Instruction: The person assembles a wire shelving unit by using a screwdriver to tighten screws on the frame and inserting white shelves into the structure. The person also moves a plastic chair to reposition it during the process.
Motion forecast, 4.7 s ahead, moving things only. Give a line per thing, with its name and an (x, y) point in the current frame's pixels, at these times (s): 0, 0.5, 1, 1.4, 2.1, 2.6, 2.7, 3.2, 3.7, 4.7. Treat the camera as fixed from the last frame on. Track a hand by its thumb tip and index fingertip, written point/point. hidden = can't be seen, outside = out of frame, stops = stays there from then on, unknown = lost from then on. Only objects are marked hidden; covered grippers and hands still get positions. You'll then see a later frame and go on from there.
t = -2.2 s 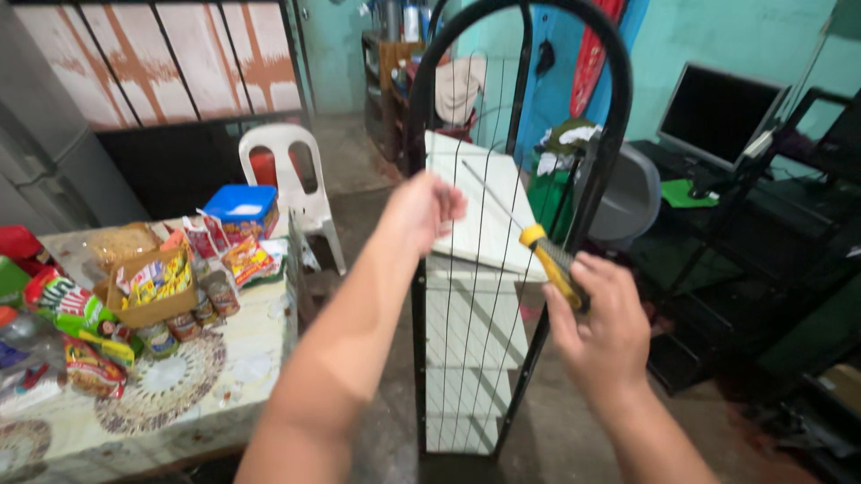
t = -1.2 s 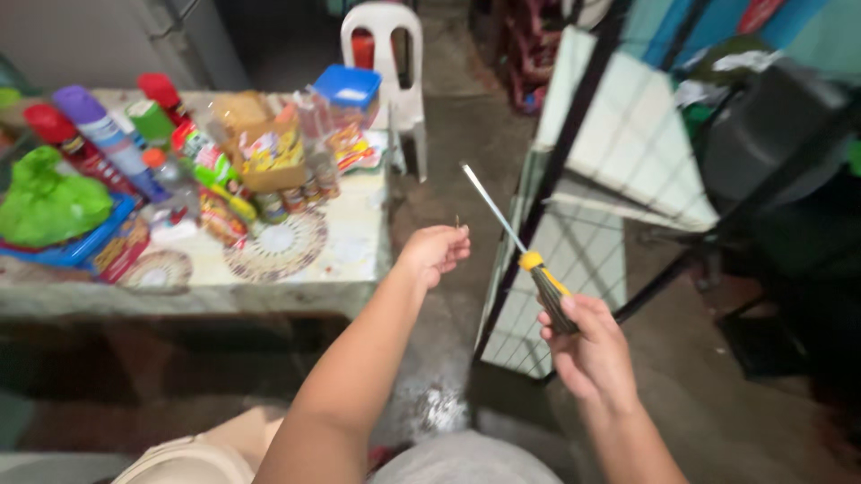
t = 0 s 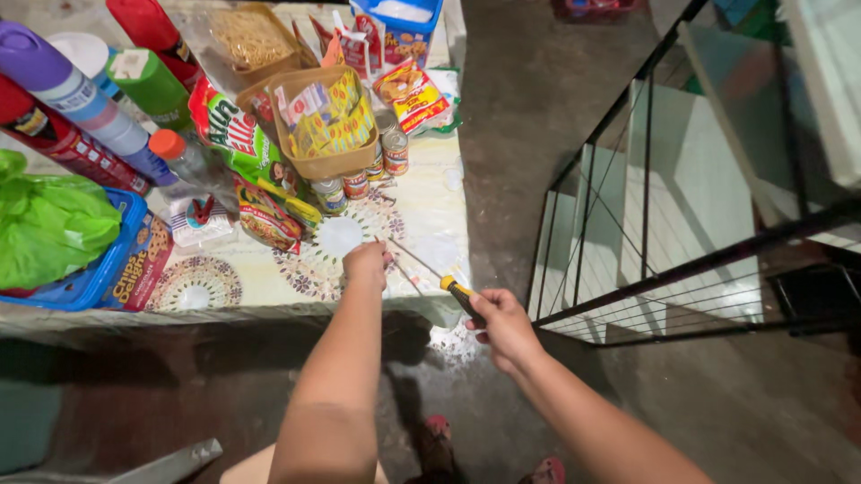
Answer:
yellow and black screwdriver: (445, 281) (434, 274) (428, 282) (430, 282) (528, 281) (664, 339) (700, 359) (804, 409) (811, 396) (788, 323)
white shelf board: (827, 74) (827, 74) (827, 74) (827, 74) (827, 74) (827, 74) (827, 74) (827, 74) (827, 74) (850, 113)
left hand: (385, 243)/(382, 243) (357, 241)/(354, 239) (346, 248)/(338, 234) (362, 251)/(350, 238) (473, 224)/(475, 220) (641, 277)/(637, 268) (679, 297)/(674, 284) (787, 339)/(778, 327) (699, 238)/(700, 252) (781, 110)/(780, 120)
right hand: (474, 297)/(476, 297) (462, 289)/(465, 290) (456, 297)/(460, 296) (456, 298)/(459, 298) (561, 315)/(561, 314) (684, 393)/(674, 368) (717, 405)/(699, 382) (808, 455)/(797, 427) (800, 430)/(797, 418) (740, 323)/(758, 328)

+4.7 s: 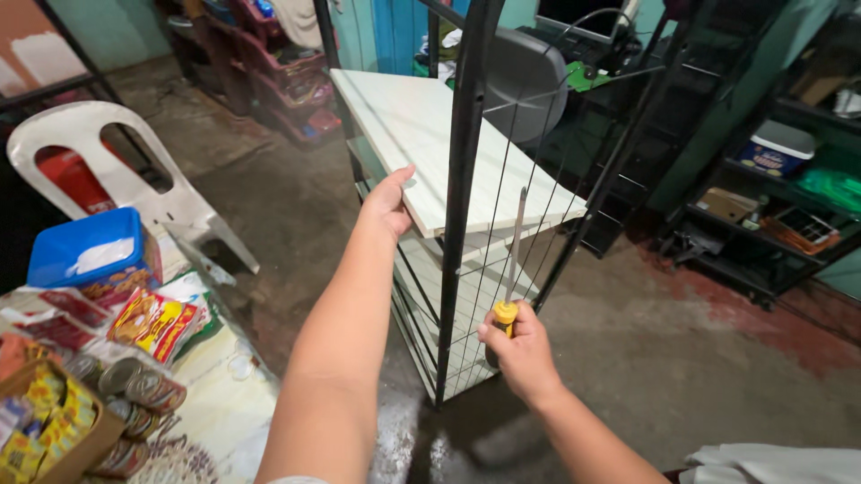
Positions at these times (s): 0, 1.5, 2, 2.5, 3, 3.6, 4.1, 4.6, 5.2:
yellow and black screwdriver: (506, 307) (484, 288) (480, 287) (467, 282) (452, 260) (469, 272) (572, 233) (598, 190) (626, 168)
black wire shelving unit: (491, 235) (487, 240) (485, 242) (488, 241) (496, 240) (495, 245) (482, 246) (470, 249) (484, 243)
white shelf board: (444, 148) (404, 143) (376, 149) (381, 153) (376, 160) (374, 154) (379, 159) (380, 171) (405, 168)
left hand: (412, 166)/(423, 168) (378, 175)/(384, 166) (351, 179)/(359, 171) (352, 190)/(365, 180) (353, 205)/(360, 184) (350, 208)/(357, 191) (331, 213)/(344, 197) (328, 245)/(337, 217) (375, 256)/(369, 221)
right hand: (482, 329)/(494, 323) (452, 292)/(451, 280) (449, 290)/(449, 274) (436, 283)/(440, 262) (422, 252)/(422, 254) (440, 265)/(440, 272) (553, 223)/(568, 220) (578, 182)/(597, 179) (602, 161)/(620, 153)

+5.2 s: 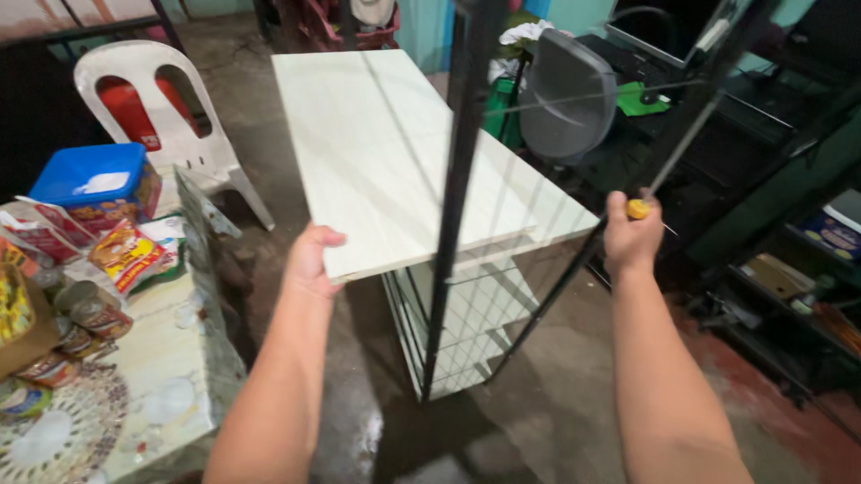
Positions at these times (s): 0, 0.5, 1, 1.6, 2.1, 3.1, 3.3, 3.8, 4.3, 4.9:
yellow and black screwdriver: (640, 206) (659, 225) (693, 264) (709, 268) (689, 267) (724, 298) (721, 300) (703, 289) (670, 318) (481, 313)
black wire shelving unit: (491, 255) (503, 273) (516, 279) (523, 283) (518, 284) (550, 276) (553, 271) (547, 271) (542, 273) (610, 299)
white shelf board: (383, 155) (409, 166) (441, 165) (452, 159) (431, 158) (513, 143) (522, 144) (514, 140) (505, 143) (507, 144)
left hand: (339, 239)/(347, 203) (340, 240)/(352, 205) (373, 218)/(394, 188) (396, 214)/(417, 189) (373, 210)/(400, 203) (469, 215)/(482, 221) (479, 209)/(494, 213) (473, 200)/(482, 209) (472, 211)/(477, 222) (391, 238)/(400, 230)
right hand: (614, 192)/(639, 188) (622, 217)/(638, 218) (653, 252)/(679, 262) (674, 248)/(698, 262) (658, 247)/(684, 258) (685, 273)/(707, 285) (686, 276)/(709, 291) (670, 264)/(698, 276) (647, 294)/(691, 299) (453, 300)/(472, 292)

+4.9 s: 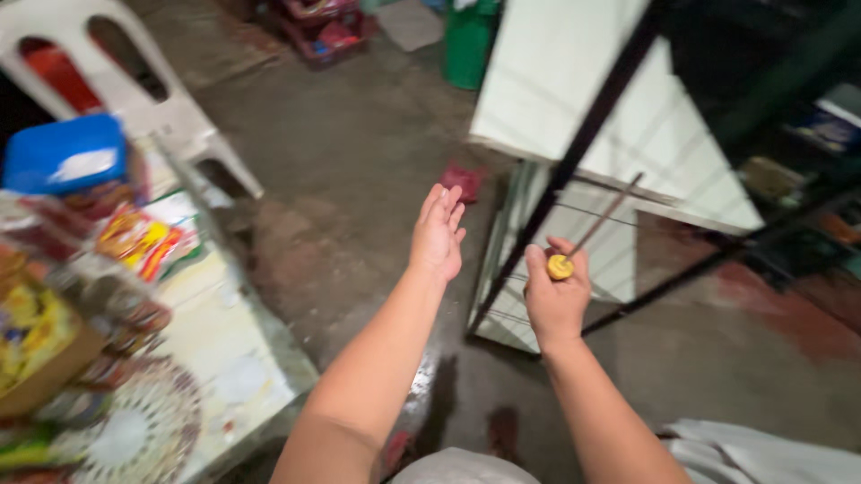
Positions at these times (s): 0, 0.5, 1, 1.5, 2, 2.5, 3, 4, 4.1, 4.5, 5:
yellow and black screwdriver: (562, 263) (420, 241) (336, 170) (305, 149) (287, 145) (281, 129) (304, 118) (367, 160) (371, 169) (365, 184) (381, 205)
white plastic chair: (128, 94) (128, 94) (128, 94) (128, 94) (128, 94) (128, 94) (182, 99) (268, 112) (270, 119) (266, 128) (289, 153)
left hand: (442, 194)/(441, 185) (308, 241)/(310, 233) (263, 216)/(265, 212) (243, 190)/(248, 191) (239, 183)/(248, 187) (252, 183)/(262, 181) (236, 170)/(247, 176) (352, 183)/(362, 182) (355, 189)/(362, 189) (317, 207)/(328, 207) (349, 233)/(358, 231)
right hand: (532, 254)/(547, 243) (393, 243)/(406, 235) (312, 172)/(325, 173) (286, 153)/(294, 155) (270, 148)/(276, 147) (266, 132)/(268, 131) (292, 122)/(292, 123) (354, 161)/(355, 166) (358, 171)/(362, 175) (350, 183)/(357, 184) (366, 206)/(371, 215)

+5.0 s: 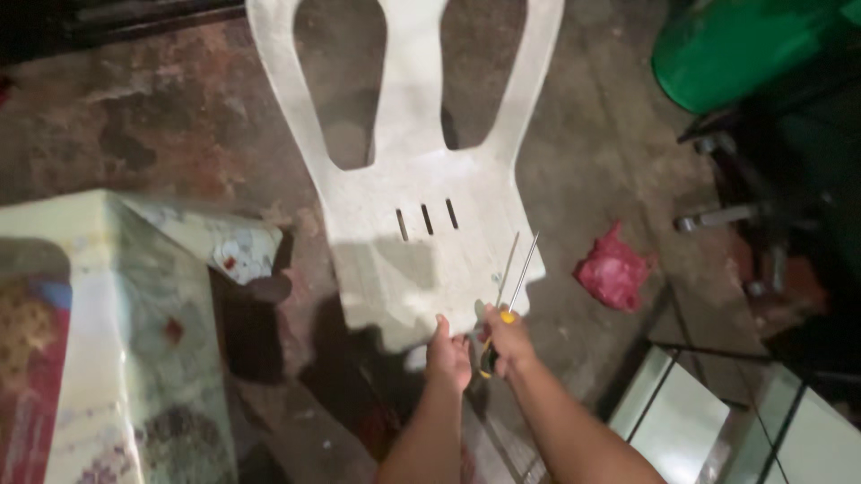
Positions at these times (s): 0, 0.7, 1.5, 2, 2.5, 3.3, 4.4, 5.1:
yellow and black screwdriver: (509, 315) (510, 381) outside outside outside outside outside outside
white plastic chair: (422, 195) (445, 267) outside stops
left hand: (440, 320)/(453, 315) (451, 398)/(469, 401) (540, 452)/(561, 464) outside outside outside outside unknown
right hand: (487, 306)/(485, 314) (491, 376)/(486, 383) outside outside outside outside outside outside

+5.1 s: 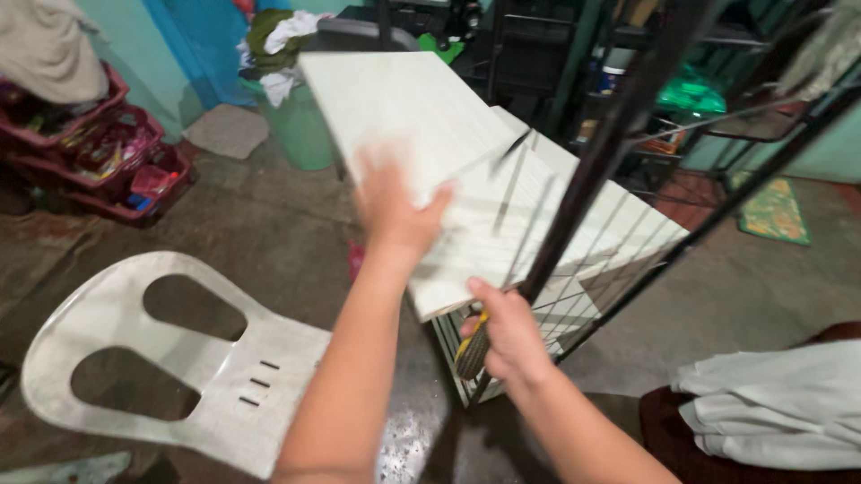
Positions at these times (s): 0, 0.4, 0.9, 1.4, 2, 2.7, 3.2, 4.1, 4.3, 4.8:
yellow and black screwdriver: (487, 309) (465, 336) (469, 332) (488, 306) (502, 303) (513, 294) (512, 291) (460, 312) (446, 325) (454, 348)
white shelf board: (430, 168) (452, 172) (448, 169) (424, 167) (398, 181) (378, 183) (338, 212) (338, 337) (336, 362) (338, 373)
left hand: (457, 189)/(428, 147) (467, 199)/(451, 160) (407, 243)/(414, 213) (392, 228)/(393, 191) (348, 239)/(352, 199) (302, 234)/(321, 197) (255, 267)/(283, 237) (283, 405)/(302, 378) (293, 430)/(310, 408) (338, 448)/(342, 447)
right hand: (474, 283)/(470, 278) (464, 297)/(463, 299) (463, 292)/(461, 291) (486, 276)/(467, 290) (499, 279)/(482, 294) (522, 263)/(494, 289) (493, 272)/(490, 245) (442, 309)/(435, 299) (428, 327)/(424, 315) (434, 346)/(433, 335)

